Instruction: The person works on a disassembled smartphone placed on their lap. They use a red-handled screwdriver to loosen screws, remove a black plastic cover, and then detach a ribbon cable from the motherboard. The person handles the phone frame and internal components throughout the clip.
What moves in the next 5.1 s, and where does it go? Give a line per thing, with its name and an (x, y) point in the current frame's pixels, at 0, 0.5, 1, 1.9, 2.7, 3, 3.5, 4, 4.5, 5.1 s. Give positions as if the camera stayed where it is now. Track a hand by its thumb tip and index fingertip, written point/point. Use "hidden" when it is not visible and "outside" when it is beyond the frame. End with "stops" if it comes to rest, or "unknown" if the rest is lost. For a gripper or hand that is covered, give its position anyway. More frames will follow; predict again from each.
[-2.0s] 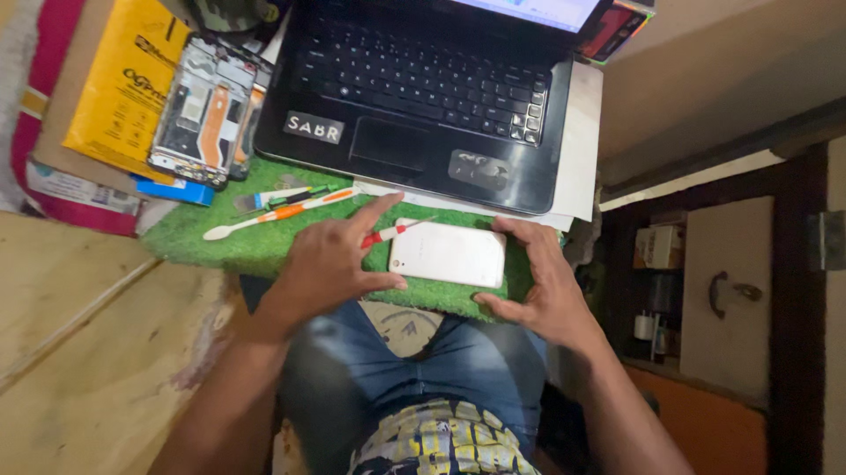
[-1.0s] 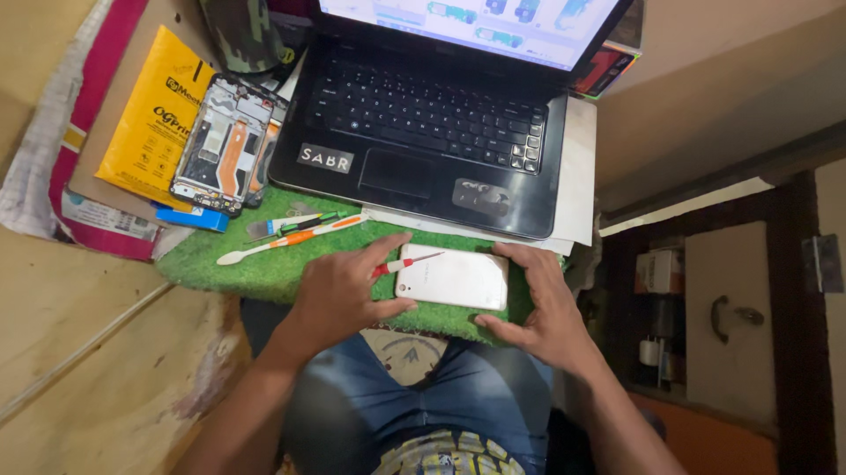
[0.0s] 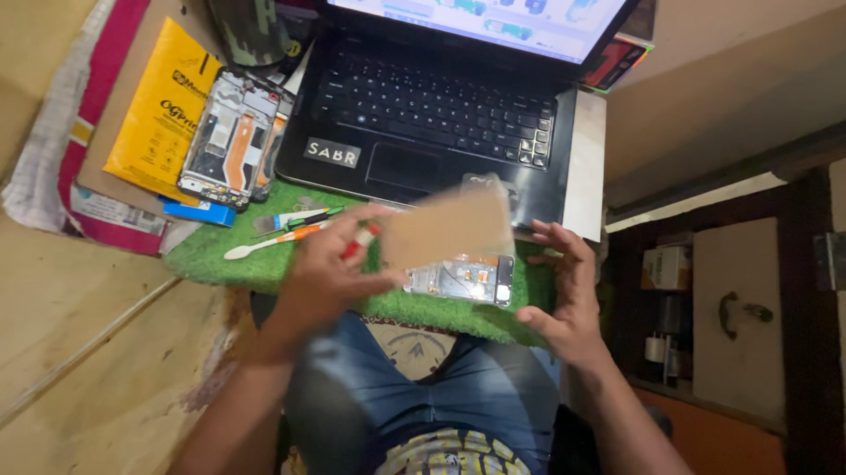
red-handled screwdriver: (360, 241) (302, 221) (343, 229) (602, 231) (537, 278) (533, 279) (523, 310) (516, 307) (516, 297) (513, 297)
white phone back cover: (446, 228) (304, 155) (329, 147) stops
left hand: (397, 280)/(387, 217) (276, 182)/(340, 204) (342, 232)/(345, 218) (438, 274)/(424, 229) (449, 311)/(451, 259) (451, 312)/(454, 260) (453, 311)/(453, 258) (451, 309)/(452, 255) (452, 306)/(453, 254) (481, 307)/(481, 284)
right hand: (516, 311)/(556, 226) (513, 298)/(543, 233) (549, 269)/(564, 234) (583, 246)/(658, 206) (521, 298)/(568, 250) (518, 300)/(560, 250) (527, 322)/(535, 310) (509, 317)/(515, 298) (516, 301)/(517, 279) (523, 306)/(519, 282)

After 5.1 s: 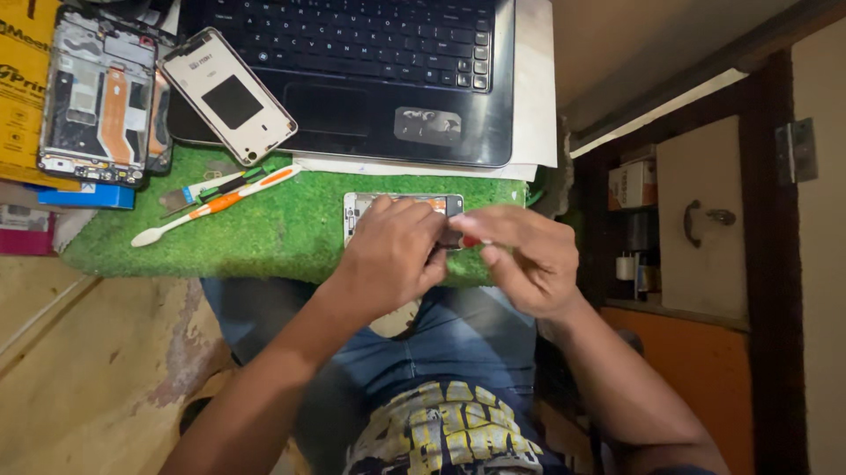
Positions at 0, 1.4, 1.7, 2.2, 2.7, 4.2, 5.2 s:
red-handled screwdriver: (471, 240) (462, 259) (458, 244) (467, 245) (509, 233) (518, 207) (522, 208)
left hand: (443, 255)/(439, 232) (462, 258)/(452, 245) (459, 251)/(453, 246) (459, 252)/(456, 243) (454, 261)/(450, 246) (381, 149)/(371, 136) (394, 173)/(390, 158)
right hand: (484, 249)/(474, 224) (465, 270)/(465, 242) (477, 262)/(468, 236) (482, 261)/(478, 235) (520, 232)/(528, 214) (530, 202)/(544, 177) (536, 203)/(556, 174)

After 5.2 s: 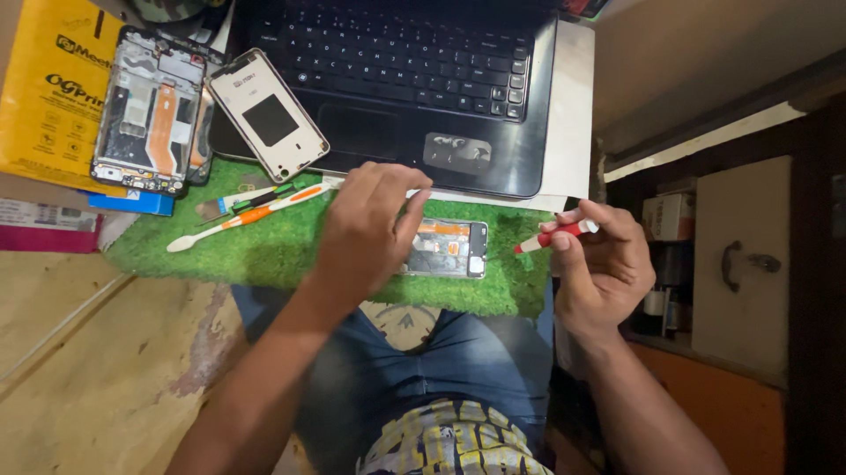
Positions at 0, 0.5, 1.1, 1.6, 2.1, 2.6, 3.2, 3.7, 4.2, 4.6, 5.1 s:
red-handled screwdriver: (547, 237) (548, 238) (548, 237) (546, 239) (542, 238) (543, 236) (521, 233) (501, 243) (482, 229) (486, 237) (490, 236)
white phone back cover: (267, 115) (267, 115) (258, 100) (328, 114) (371, 111) stops
left hand: (420, 193)/(417, 180) (416, 163)/(409, 150) (336, 122)/(328, 125) (365, 134)/(354, 134) (390, 119)/(382, 123) (371, 145)/(362, 143) (465, 285)/(462, 230) (467, 283)/(459, 230) (474, 267)/(479, 228) (470, 264)/(470, 237) (474, 267)/(470, 234)
right hand: (562, 233)/(586, 206) (561, 233)/(582, 210) (562, 232)/(580, 208) (557, 234)/(573, 210) (554, 235)/(568, 210) (556, 233)/(575, 203) (528, 234)/(543, 205) (504, 241)/(504, 213) (485, 236)/(477, 203) (492, 237)/(489, 211) (499, 245)/(493, 217)

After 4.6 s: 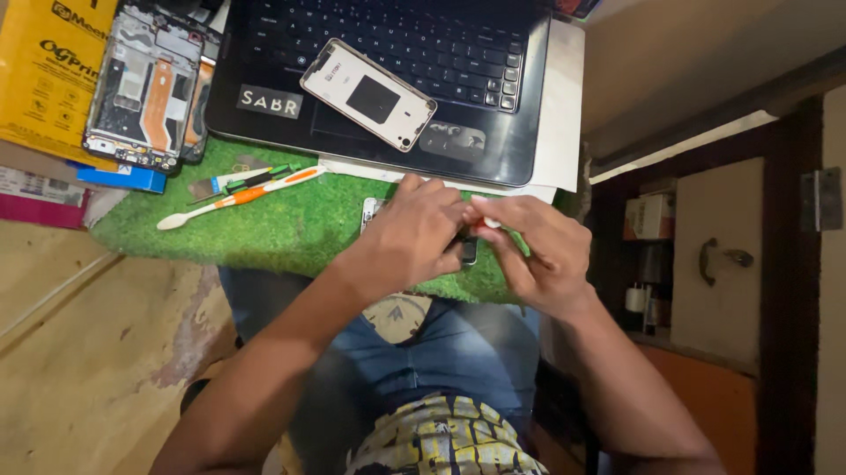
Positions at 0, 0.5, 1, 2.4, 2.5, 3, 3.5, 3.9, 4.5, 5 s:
red-handled screwdriver: (478, 226) (483, 225) (472, 232) (535, 198) (545, 190) (544, 188) (537, 191) (539, 190) (519, 195) (508, 193)
left hand: (461, 256)/(462, 228) (465, 259)/(462, 225) (471, 264)/(468, 228) (462, 238)/(461, 234) (458, 235)/(459, 230) (461, 247)/(459, 229) (380, 126)/(374, 121) (354, 113)/(350, 106) (431, 211)/(421, 187) (448, 274)/(444, 211)
right hand: (484, 227)/(482, 199) (491, 234)/(486, 205) (471, 247)/(473, 211) (550, 196)/(553, 178) (566, 183)/(573, 169) (563, 183)/(574, 163) (558, 184)/(563, 164) (557, 185)/(564, 164) (531, 192)/(536, 167) (518, 191)/(526, 167)

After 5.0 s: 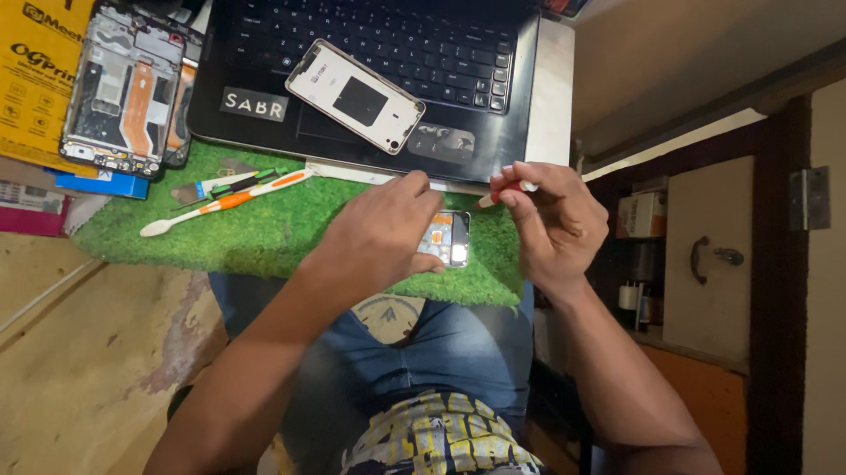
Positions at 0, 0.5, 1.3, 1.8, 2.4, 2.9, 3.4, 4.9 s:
red-handled screwdriver: (498, 194) (480, 196) (475, 192) (476, 191) (476, 200) (474, 198) (480, 197) (528, 174)
left hand: (439, 275)/(435, 212) (440, 271)/(436, 213) (442, 271)/(435, 217) (442, 272)/(434, 217) (445, 270)/(434, 211) (449, 219)/(454, 197) (446, 220)/(454, 200) (453, 209)/(450, 206)
right hand: (508, 192)/(516, 168) (485, 200)/(476, 167) (510, 194)/(470, 155) (521, 212)/(474, 152) (481, 206)/(468, 168) (472, 205)/(469, 162) (466, 202)/(467, 160) (533, 176)/(546, 135)

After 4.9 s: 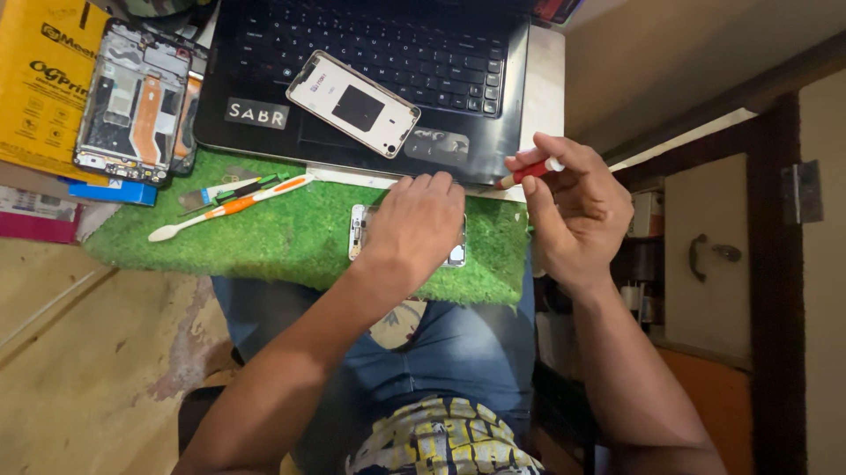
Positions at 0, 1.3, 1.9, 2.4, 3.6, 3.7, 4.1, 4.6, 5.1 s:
red-handled screwdriver: (524, 174) (516, 180) (496, 197) (494, 201) (483, 221) (484, 223) (484, 223) (487, 218) (491, 216)
left hand: (452, 212)/(449, 210) (438, 200)/(430, 187) (372, 127)/(367, 102) (376, 131)/(361, 104) (459, 286)/(457, 221) (457, 286)/(456, 223) (454, 283)/(455, 221) (455, 279)/(456, 201) (455, 279)/(452, 196)
right hand: (528, 176)/(539, 136) (517, 184)/(524, 145) (499, 199)/(499, 157) (493, 205)/(493, 162) (485, 229)/(476, 201) (476, 234)/(478, 198) (474, 240)/(479, 197) (477, 221)/(480, 188) (493, 225)/(484, 192)

